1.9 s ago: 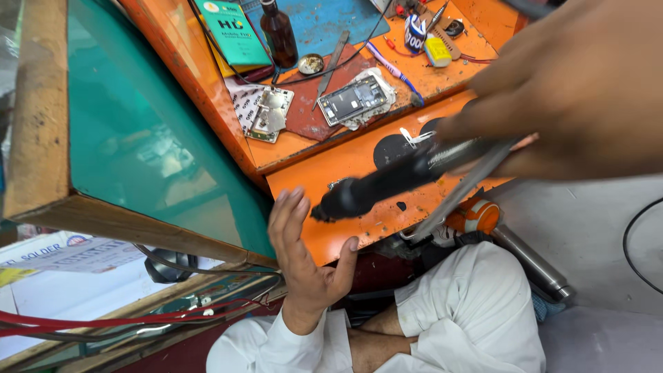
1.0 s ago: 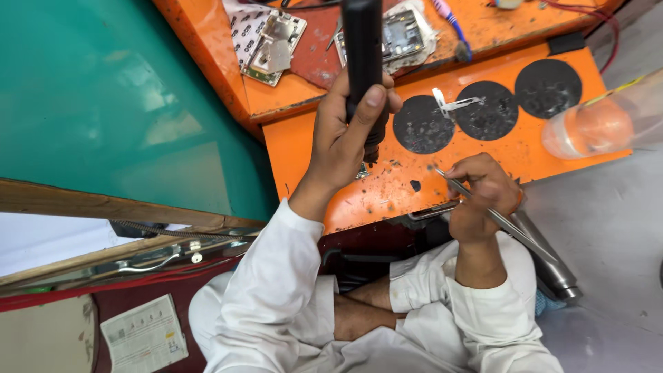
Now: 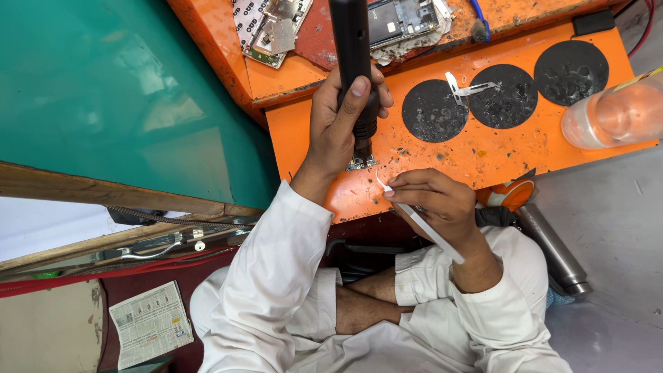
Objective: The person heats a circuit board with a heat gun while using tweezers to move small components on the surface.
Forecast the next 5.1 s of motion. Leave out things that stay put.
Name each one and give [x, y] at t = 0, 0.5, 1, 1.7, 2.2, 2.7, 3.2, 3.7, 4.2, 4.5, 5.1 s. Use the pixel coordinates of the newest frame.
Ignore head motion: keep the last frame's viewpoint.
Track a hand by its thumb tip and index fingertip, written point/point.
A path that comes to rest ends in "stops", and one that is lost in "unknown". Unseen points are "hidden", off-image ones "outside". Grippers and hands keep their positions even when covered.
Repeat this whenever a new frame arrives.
black heat gun: [355, 70] [344, 80] [339, 84] [338, 81] [339, 87] [342, 87] [344, 79] [381, 52] [344, 42] [359, 38] [353, 43]
curved metal tweezers: [420, 222] [443, 220] [443, 219] [435, 210] [421, 213] [415, 210] [416, 207] [426, 205] [410, 202] [404, 204] [423, 179]
small green circuit board: [360, 161] [360, 161] [360, 161] [360, 161] [360, 161] [360, 161] [359, 161] [364, 133] stops
left hand: [357, 83]/[380, 79] [348, 96]/[371, 93] [344, 96]/[365, 94] [341, 95]/[361, 92] [339, 96]/[363, 94] [344, 97]/[366, 95] [345, 88]/[366, 82] [384, 54]/[406, 54] [354, 67]/[365, 60] [359, 43]/[383, 41] [357, 56]/[378, 58]
right hand: [386, 199]/[390, 192] [400, 211]/[405, 195] [407, 212]/[406, 206] [394, 203]/[400, 195] [384, 206]/[389, 196] [382, 201]/[389, 191] [386, 194]/[396, 191] [402, 179]/[416, 181] [387, 178]/[398, 178] [385, 177]/[397, 178] [400, 161]/[404, 150]

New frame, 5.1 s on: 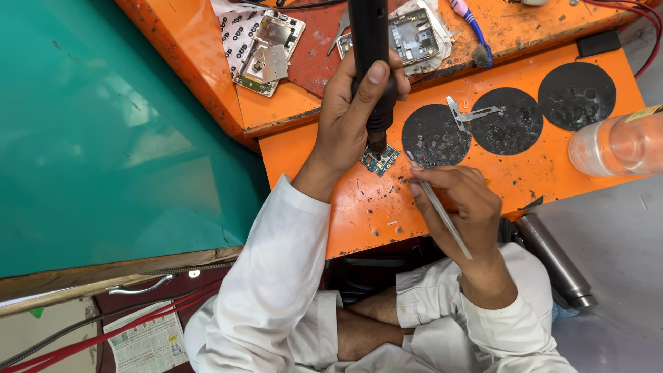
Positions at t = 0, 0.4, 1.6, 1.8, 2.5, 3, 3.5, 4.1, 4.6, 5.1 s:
black heat gun: [371, 54] [370, 55] [357, 43] [361, 40] [365, 50] [360, 54] [364, 57] [367, 54] stops
curved metal tweezers: [439, 207] [436, 216] hidden hidden hidden [593, 114] [447, 99] [504, 204] [431, 226] [436, 220]
flat metal file: [344, 23] [344, 23] [344, 23] [344, 23] [401, 56] [463, 93] [386, 129] [370, 135] stops
left hand: [375, 72]/[397, 71] [372, 70]/[396, 70] [362, 60]/[384, 60] [365, 57]/[388, 57] [369, 69]/[392, 60] [362, 71]/[387, 65] [367, 75]/[392, 70] [374, 76]/[396, 69] [377, 72]/[398, 67] [376, 71]/[399, 66]
right hand: [414, 184]/[420, 174] [400, 197]/[403, 188] unknown

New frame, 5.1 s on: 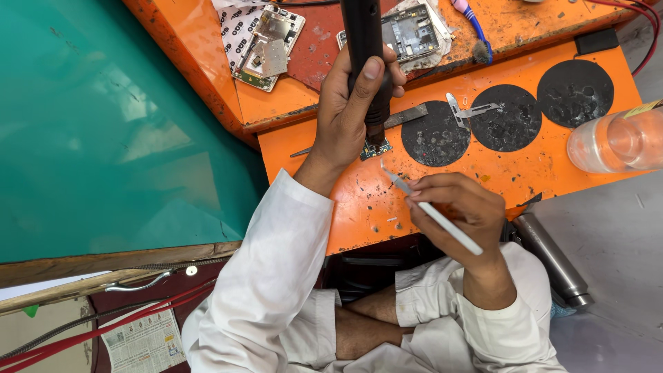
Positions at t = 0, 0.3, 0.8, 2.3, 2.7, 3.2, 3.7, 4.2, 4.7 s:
curved metal tweezers: [433, 212] [450, 210] [454, 199] [437, 193] [435, 195] stops
right hand: [410, 202]/[416, 194] [419, 196]/[436, 200] [422, 187]/[444, 188] [413, 184]/[422, 178] [412, 186]/[421, 184] stops

